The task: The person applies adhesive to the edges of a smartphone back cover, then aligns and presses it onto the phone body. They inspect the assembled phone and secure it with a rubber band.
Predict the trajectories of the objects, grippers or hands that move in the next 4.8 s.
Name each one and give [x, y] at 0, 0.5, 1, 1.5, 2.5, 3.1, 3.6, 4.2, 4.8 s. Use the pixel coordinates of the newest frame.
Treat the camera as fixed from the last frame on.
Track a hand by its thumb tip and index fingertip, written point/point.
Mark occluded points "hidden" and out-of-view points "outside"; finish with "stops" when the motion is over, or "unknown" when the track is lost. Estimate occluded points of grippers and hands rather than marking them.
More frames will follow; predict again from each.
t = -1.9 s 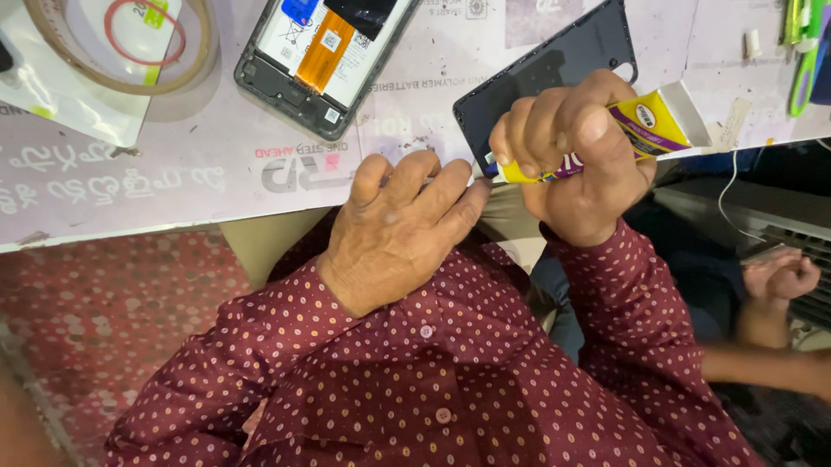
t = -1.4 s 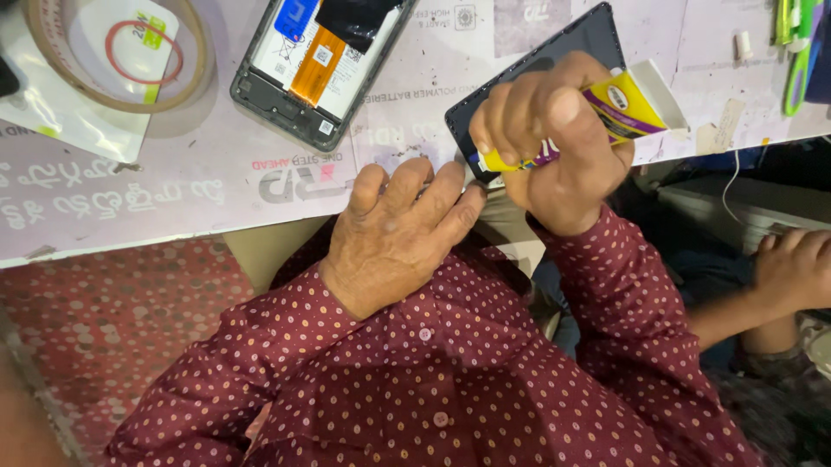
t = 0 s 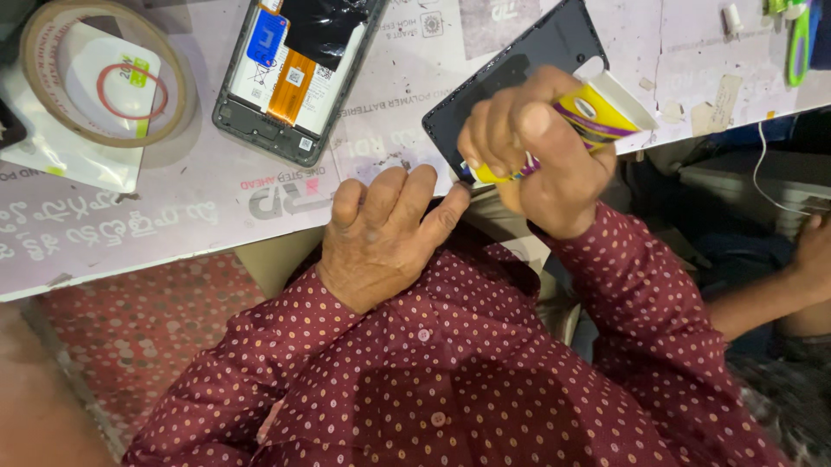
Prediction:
yellow T7000 glue tube: [566, 127] [715, 115] [777, 134] [650, 126] [544, 135] [527, 125] [520, 95] [827, 163] [796, 169]
small white glue cap: [731, 19] [731, 19] [731, 19] [731, 19] [731, 19] [731, 19] [731, 19] [731, 19] [779, 49]
left hand: [440, 214]/[460, 184] [439, 216]/[459, 191] [403, 161]/[417, 165] [444, 244]/[453, 214] [426, 225]/[445, 194] [425, 224]/[440, 187] [428, 225]/[441, 190] [452, 219]/[457, 209] [724, 25]/[740, 18]
right hand: [535, 115]/[532, 149] [805, 71]/[720, 105] outside/[769, 124] [619, 125]/[603, 106] [522, 126]/[510, 141] [497, 108]/[498, 126] [486, 77]/[488, 103] outside/[824, 149] [808, 184]/[814, 143]

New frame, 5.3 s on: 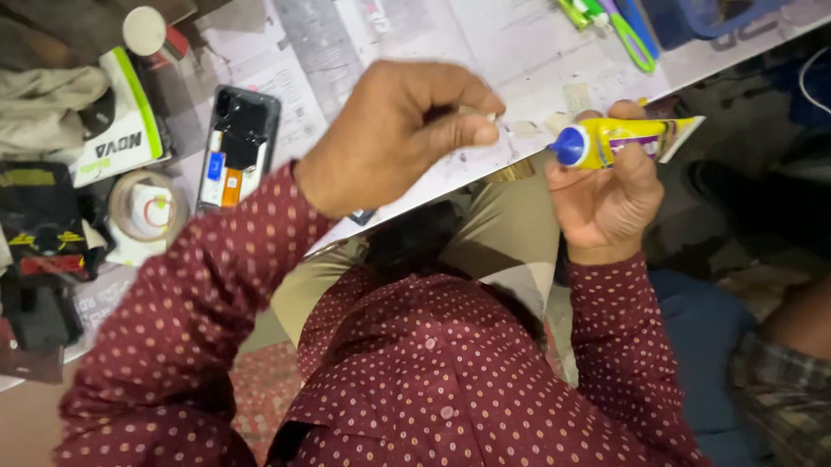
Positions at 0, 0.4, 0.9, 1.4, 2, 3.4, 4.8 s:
yellow T7000 glue tube: [623, 140] [525, 147] [522, 150] [521, 152] [544, 161] [526, 167] [411, 306]
small white glue cap: [490, 118] [442, 176] [445, 175] [444, 178] [438, 180] [412, 172] [357, 325]
left hand: [484, 131]/[490, 111] [442, 184]/[458, 166] [438, 181]/[461, 160] [438, 182]/[462, 166] [431, 186]/[452, 170] [426, 175]/[424, 175] [359, 333]/[351, 332]
right hand: [631, 149]/[615, 117] [535, 149]/[513, 127] [533, 154]/[511, 131] [529, 154]/[505, 136] [532, 167]/[532, 139] [489, 186]/[524, 159] [407, 316]/[390, 290]

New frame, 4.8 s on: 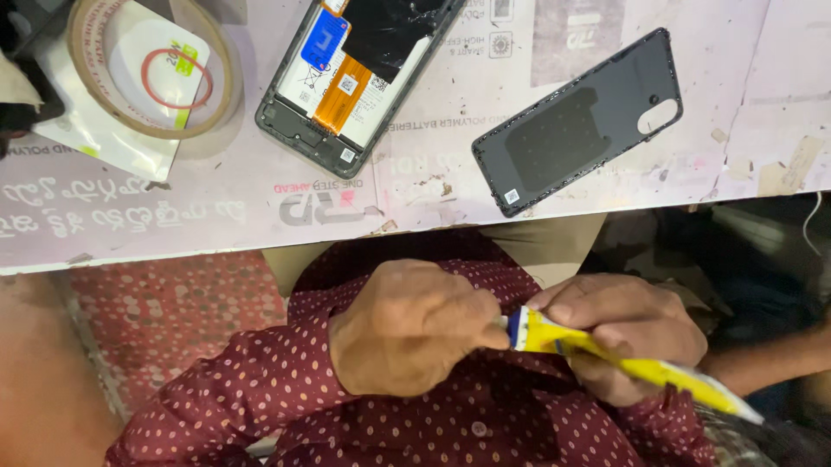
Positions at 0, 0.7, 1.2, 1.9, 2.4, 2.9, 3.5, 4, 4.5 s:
yellow T7000 glue tube: [623, 361] [726, 270] [734, 148] outside [632, 134] [610, 118] [599, 104] [596, 104] [756, 96]
small white glue cap: [500, 326] [488, 282] [480, 264] [475, 269] [485, 258] [486, 247] [489, 243] [488, 244] [487, 249]
left hand: [507, 343]/[482, 328] [484, 294]/[460, 275] [468, 276]/[454, 263] [476, 283]/[463, 259] [482, 265]/[462, 254] [480, 258]/[470, 242] [484, 256]/[479, 238] [482, 256]/[477, 239] [482, 262]/[470, 244]
right hand: [583, 350]/[600, 324] [720, 269]/[711, 232] [821, 111]/[744, 112] outside [755, 79]/[630, 128] [694, 55]/[603, 107] [655, 42]/[586, 97] [650, 43]/[584, 103] outside/[790, 89]

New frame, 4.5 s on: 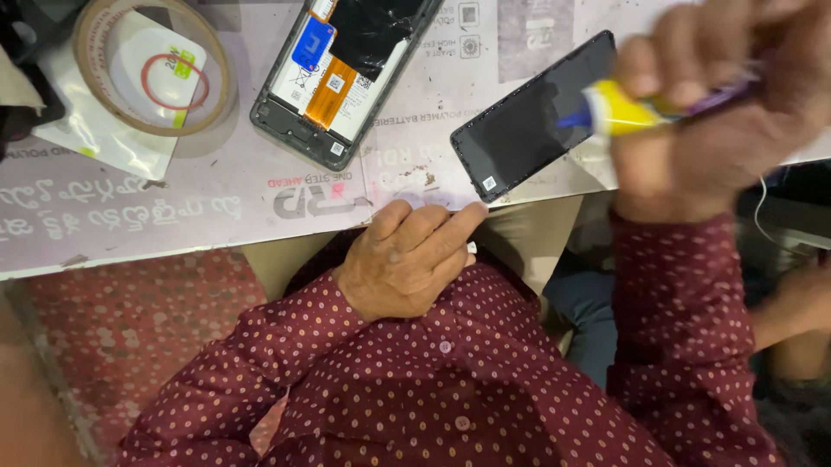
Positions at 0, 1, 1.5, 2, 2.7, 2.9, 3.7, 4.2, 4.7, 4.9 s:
yellow T7000 glue tube: [695, 91] [686, 179] [683, 172] [685, 173] [679, 172] [680, 176] [677, 224] [681, 222] [676, 221] [674, 221]
small white glue cap: [471, 248] [650, 274] [675, 262] [683, 263] [673, 258] [671, 260] [669, 267] [669, 259] [664, 258] [660, 258]
left hand: [468, 260]/[455, 244] [659, 285]/[637, 278] [687, 275]/[656, 265] [695, 278]/[661, 267] [684, 272]/[649, 266] [680, 274]/[649, 266] [679, 277]/[653, 279] [677, 267]/[657, 272] [669, 265]/[649, 272] [665, 265]/[648, 272]
right hand: [830, 46]/[722, 83] [801, 120]/[741, 149] [793, 125]/[733, 131] [795, 124]/[736, 131] [789, 124]/[727, 133] [792, 131]/[729, 137] [674, 238]/[641, 211] [671, 234]/[644, 213] stops

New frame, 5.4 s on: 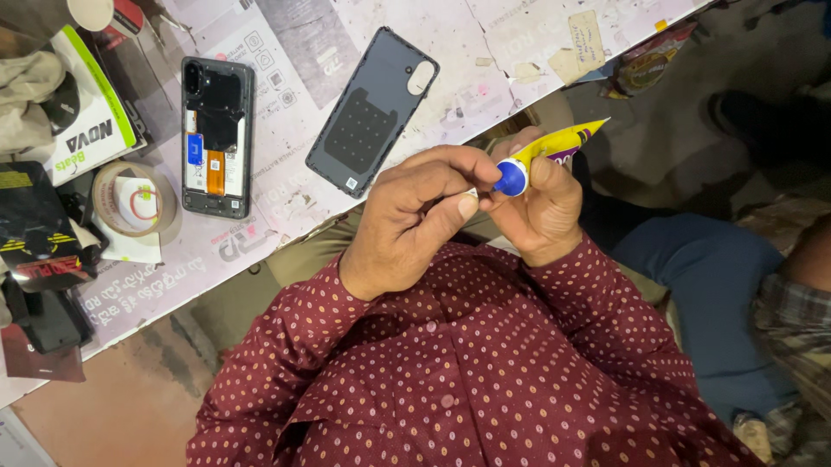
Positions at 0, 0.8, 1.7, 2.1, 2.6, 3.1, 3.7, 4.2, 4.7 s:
yellow T7000 glue tube: [551, 149] [568, 155] [561, 150] [559, 151] [577, 164] [570, 178] [546, 35] outside outside
small white glue cap: [470, 193] [462, 193] [461, 192] [462, 193] [457, 192] [464, 185] [506, 144] [601, 23] [601, 23]
left hand: [471, 199]/[476, 210] [462, 197]/[458, 214] [462, 198]/[461, 213] [461, 196]/[460, 212] [459, 196]/[455, 212] [471, 188]/[462, 193] [446, 207]/[410, 146] [411, 192]/[312, 111] [407, 232]/[318, 143]
right hand: [543, 167]/[517, 158] [542, 170]/[540, 148] [540, 165]/[526, 149] [540, 164]/[523, 148] [540, 180]/[547, 150] [514, 191]/[534, 168] [511, 80]/[513, 64] [470, 233]/[480, 206] [430, 233]/[421, 195]

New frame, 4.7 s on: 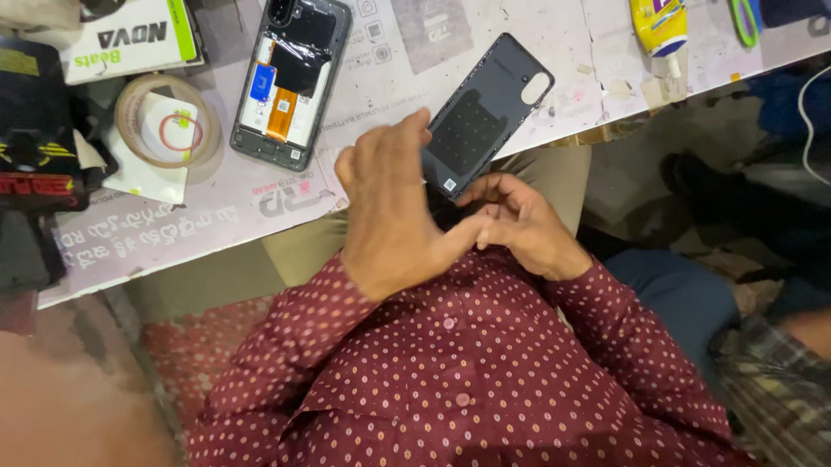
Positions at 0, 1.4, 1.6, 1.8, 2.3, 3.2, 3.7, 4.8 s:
phone back cover: [483, 115] [490, 140] [488, 159] [498, 169] [515, 149] [552, 81] [618, 22] [425, 47]
smartphone body: [291, 78] [291, 78] [291, 78] [291, 78] [291, 78] [333, 68] [369, 33] [419, 54]
left hand: [478, 221]/[418, 116] [461, 208]/[446, 198] [471, 222]/[456, 225] [472, 233]/[463, 238] [482, 241]/[459, 218] [353, 79]/[289, 30] [352, 29]/[367, 1] [412, 76]/[416, 13]
right hand: [479, 228]/[471, 191] [514, 196]/[492, 176] [505, 200]/[485, 167] [512, 215]/[472, 166] [523, 206]/[493, 142] [567, 141]/[518, 75] [618, 140]/[610, 8] [439, 130]/[470, 22]

